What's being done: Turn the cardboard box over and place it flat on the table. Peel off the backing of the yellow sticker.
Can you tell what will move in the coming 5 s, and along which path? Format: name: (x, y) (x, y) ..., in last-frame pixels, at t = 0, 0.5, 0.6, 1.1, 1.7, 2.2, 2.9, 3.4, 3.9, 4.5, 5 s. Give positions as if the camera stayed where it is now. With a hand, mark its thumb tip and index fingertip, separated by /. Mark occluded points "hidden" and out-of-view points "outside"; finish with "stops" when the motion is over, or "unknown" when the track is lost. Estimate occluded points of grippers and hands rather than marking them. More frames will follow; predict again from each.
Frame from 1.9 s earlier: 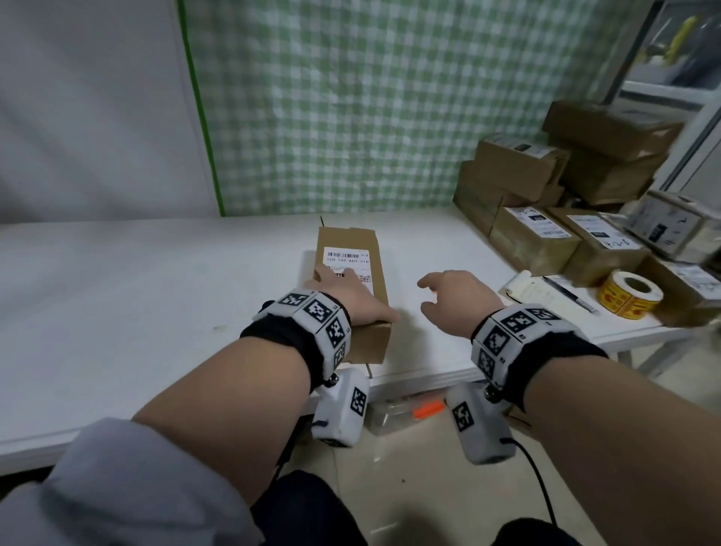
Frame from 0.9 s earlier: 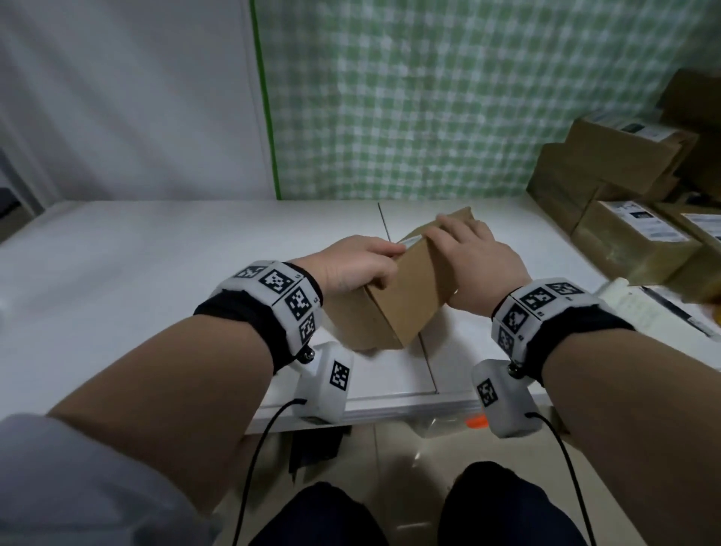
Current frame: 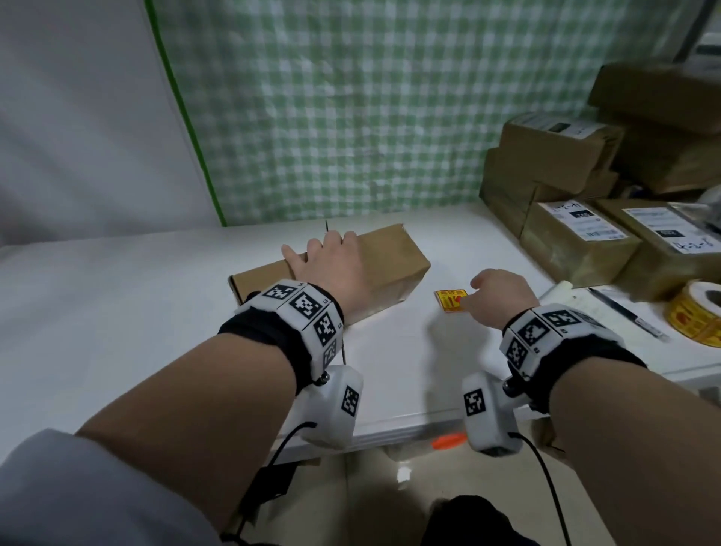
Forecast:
long brown cardboard box: (336, 279) (335, 273) (337, 274) (341, 283) (335, 333) (334, 344) stops
yellow fragile sticker: (451, 299) (446, 301) (450, 298) (476, 280) (405, 281) (384, 283) (377, 282) (380, 281) (405, 288) (401, 294) (389, 305)
left hand: (384, 293)/(352, 238) (365, 289)/(350, 244) (366, 290)/(351, 242) (407, 302)/(366, 242) (354, 340)/(366, 297) (377, 281)/(373, 270) (367, 275)/(365, 264) (372, 292)/(368, 274) (392, 293)/(390, 300) (389, 296)/(386, 305) (388, 288)/(390, 296)
right hand: (472, 300)/(474, 294) (454, 304)/(462, 302) (466, 301)/(469, 300) (485, 286)/(490, 304) (414, 282)/(415, 292) (396, 288)/(399, 299) (398, 310)/(402, 317) (398, 301)/(408, 313) (395, 307)/(393, 310) (394, 304)/(398, 311) (393, 284)/(399, 292)

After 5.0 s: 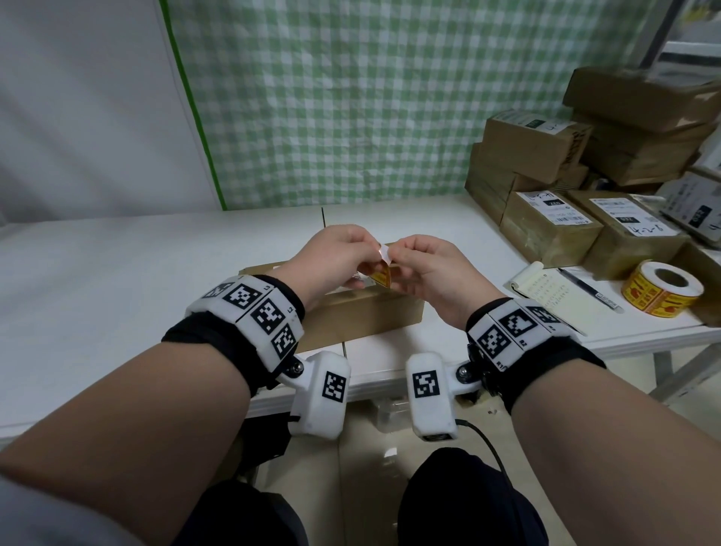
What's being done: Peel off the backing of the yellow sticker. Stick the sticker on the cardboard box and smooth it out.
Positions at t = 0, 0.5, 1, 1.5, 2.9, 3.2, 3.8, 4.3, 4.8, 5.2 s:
long brown cardboard box: (335, 301) (335, 301) (335, 301) (335, 301) (335, 301) (335, 301) (335, 301) (335, 301) (332, 297) (341, 285)
yellow fragile sticker: (382, 266) (378, 261) (380, 257) (374, 254) (369, 231) (378, 239) (375, 252) (374, 259) (378, 265) (371, 242)
white sticker backing paper: hidden hidden hidden hidden (446, 254) (457, 285) hidden hidden hidden hidden
left hand: (382, 253)/(383, 258) (383, 262)/(379, 262) (376, 257)/(377, 259) (372, 247)/(377, 258) (353, 231)/(355, 234) (360, 240)/(363, 243) (370, 256)/(370, 249) (356, 275)/(356, 246) (322, 302)/(285, 266) (298, 261)/(296, 252)
right hand: (386, 251)/(391, 256) (385, 252)/(387, 260) (383, 254)/(385, 262) (380, 255)/(386, 262) (454, 261)/(456, 259) (469, 289)/(463, 283) (385, 248)/(393, 270) (389, 264)/(392, 269) (391, 267)/(391, 273) (385, 244)/(384, 252)

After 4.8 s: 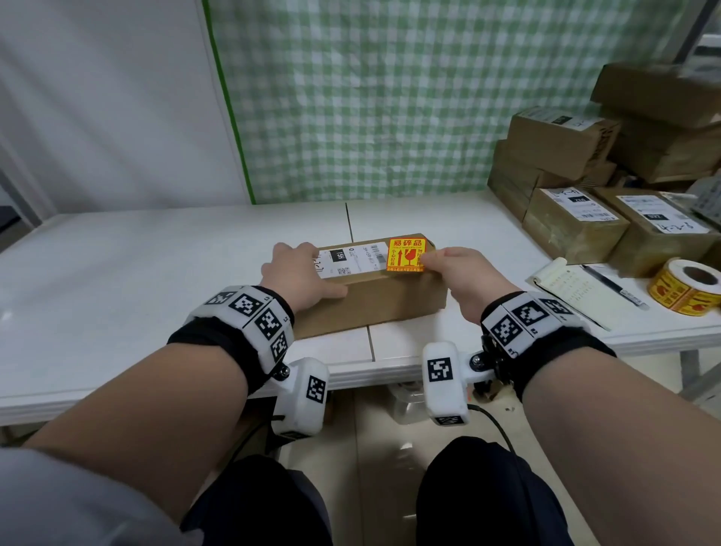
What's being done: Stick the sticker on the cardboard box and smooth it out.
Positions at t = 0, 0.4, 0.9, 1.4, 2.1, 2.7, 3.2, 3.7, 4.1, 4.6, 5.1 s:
long brown cardboard box: (360, 285) (369, 274) (363, 273) (364, 273) (366, 272) (362, 274) (363, 271) (365, 273) (359, 275) (359, 275) (352, 241)
yellow fragile sticker: (406, 254) (401, 232) (363, 259) (370, 260) (360, 263) (360, 263) (360, 263) (360, 263) (360, 263) (370, 268) (359, 239)
left hand: (351, 289)/(316, 255) (330, 249)/(326, 242) (332, 253)/(323, 242) (331, 251)/(324, 240) (332, 255)/(325, 242) (329, 257)/(325, 239) (323, 291)/(321, 249) (320, 303)/(317, 245) (319, 304)/(320, 247) (325, 319)/(318, 252) (310, 285)/(310, 218)
right hand: (417, 257)/(417, 262) (413, 235)/(412, 242) (380, 263)/(387, 274) (388, 262)/(391, 274) (340, 264)/(363, 219) (353, 236)/(383, 202) (312, 242)/(328, 205) (322, 233)/(338, 197) (379, 234)/(393, 222) (377, 286)/(412, 235) (412, 262)/(402, 213)

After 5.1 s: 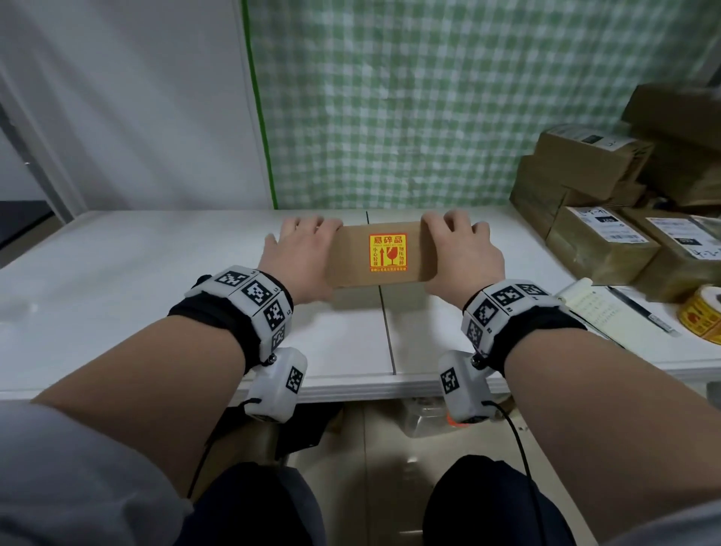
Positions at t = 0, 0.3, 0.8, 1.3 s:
long brown cardboard box: (379, 253) (379, 202) (373, 203) (369, 205)
yellow fragile sticker: (388, 252) (381, 197) (378, 186) (372, 180)
left hand: (335, 295)/(337, 228) (331, 232)/(334, 175) (338, 214)/(342, 173) (334, 203)/(337, 185)
right hand: (437, 277)/(429, 227) (430, 232)/(430, 175) (423, 210)/(430, 177) (418, 206)/(419, 196)

